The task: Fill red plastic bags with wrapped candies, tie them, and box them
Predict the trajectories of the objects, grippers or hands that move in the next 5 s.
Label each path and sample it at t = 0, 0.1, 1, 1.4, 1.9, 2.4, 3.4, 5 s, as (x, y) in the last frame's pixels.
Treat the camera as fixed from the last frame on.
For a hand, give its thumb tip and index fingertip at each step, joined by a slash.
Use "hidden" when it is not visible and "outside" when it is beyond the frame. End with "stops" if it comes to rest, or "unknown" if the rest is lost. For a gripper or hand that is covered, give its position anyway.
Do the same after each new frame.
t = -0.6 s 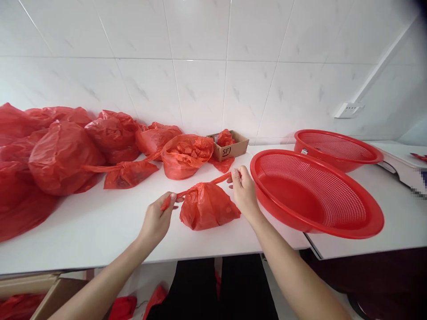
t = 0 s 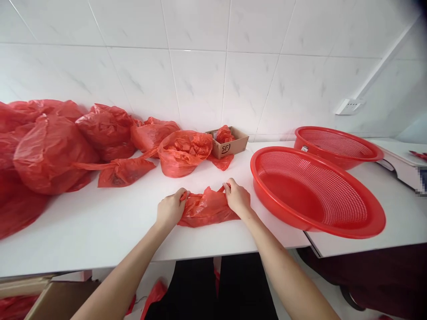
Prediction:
red plastic bag of candies: (207, 208) (209, 206) (202, 206) (207, 205) (211, 206) (212, 205) (204, 211) (123, 169)
left hand: (184, 195)/(186, 197) (186, 194)/(188, 195) (165, 206)/(164, 217) (194, 187)/(196, 183) (205, 195)/(207, 194) (201, 194)/(200, 194) (190, 193)/(191, 187) (117, 162)/(124, 155)
right hand: (227, 184)/(227, 188) (226, 185)/(227, 190) (231, 183)/(230, 185) (230, 182)/(230, 188) (237, 178)/(237, 187) (241, 175)/(241, 184) (232, 177)/(233, 186) (228, 180)/(230, 183)

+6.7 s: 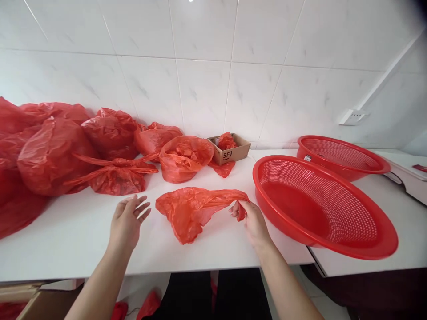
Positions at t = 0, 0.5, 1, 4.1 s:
red plastic bag with handles: (189, 210) (187, 205) (179, 231) (263, 259)
red plastic basket with white sticker: (342, 156) (342, 156) (342, 156) (331, 103)
left hand: (141, 195)/(136, 203) (181, 213)/(176, 202) (174, 211)/(160, 189) (234, 225)/(236, 218)
right hand: (239, 199)/(237, 214) (209, 259)/(224, 287) outside (362, 143)/(371, 142)

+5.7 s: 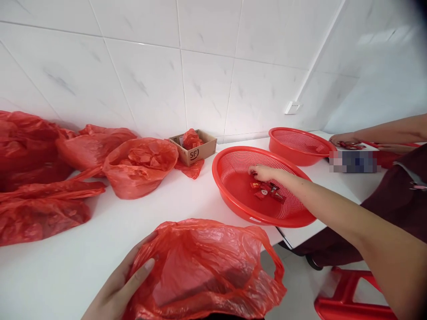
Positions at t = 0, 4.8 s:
right hand: (250, 182)/(248, 177) (263, 200)/(256, 193)

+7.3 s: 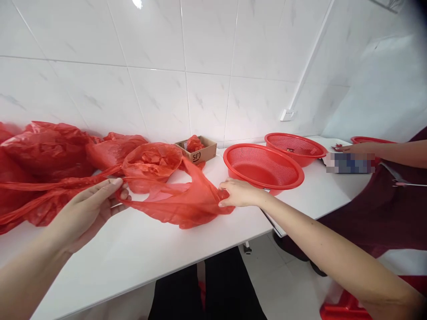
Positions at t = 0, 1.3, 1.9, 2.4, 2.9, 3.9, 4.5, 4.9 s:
red plastic bag with handles: (188, 203) (186, 224) (186, 216) (195, 220) (192, 219) (196, 218) (194, 209) (189, 214)
left hand: (122, 177)/(127, 187) (205, 163)/(207, 166) (192, 176)/(193, 187) (175, 185)/(189, 180) (178, 186)/(187, 177) (168, 218)/(174, 213) (165, 211)/(173, 207) (151, 230)/(149, 241)
right hand: (218, 203)/(222, 196) (167, 132)/(170, 129) (192, 172)/(195, 168) (190, 181)/(190, 187) (189, 181)/(187, 183) (214, 193)/(213, 195) (213, 188)/(213, 191) (217, 185)/(216, 191)

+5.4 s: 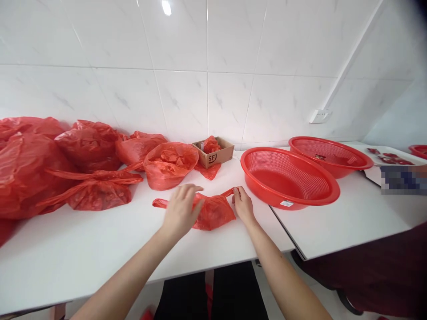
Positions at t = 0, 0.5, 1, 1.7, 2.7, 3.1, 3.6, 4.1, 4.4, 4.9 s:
red plastic bag with handles: (212, 212) (210, 211) (206, 214) (205, 215) (94, 224) (102, 198) (101, 200) (109, 190) (113, 186) (109, 186)
left hand: (199, 199)/(198, 190) (207, 206)/(203, 202) (210, 204)/(207, 200) (212, 205)/(209, 202) (109, 203)/(106, 207) (92, 196)/(98, 186) (101, 196)/(104, 187) (102, 187)/(108, 179) (105, 181)/(114, 177) (158, 193)/(164, 172)
right hand: (236, 189)/(233, 196) (235, 190)/(234, 188) (218, 203)/(216, 207) (219, 206)/(220, 210) (223, 200)/(224, 203) (222, 202)/(223, 204) (222, 202)/(223, 205) (222, 202)/(223, 205) (221, 202)/(222, 205) (223, 204)/(219, 205)

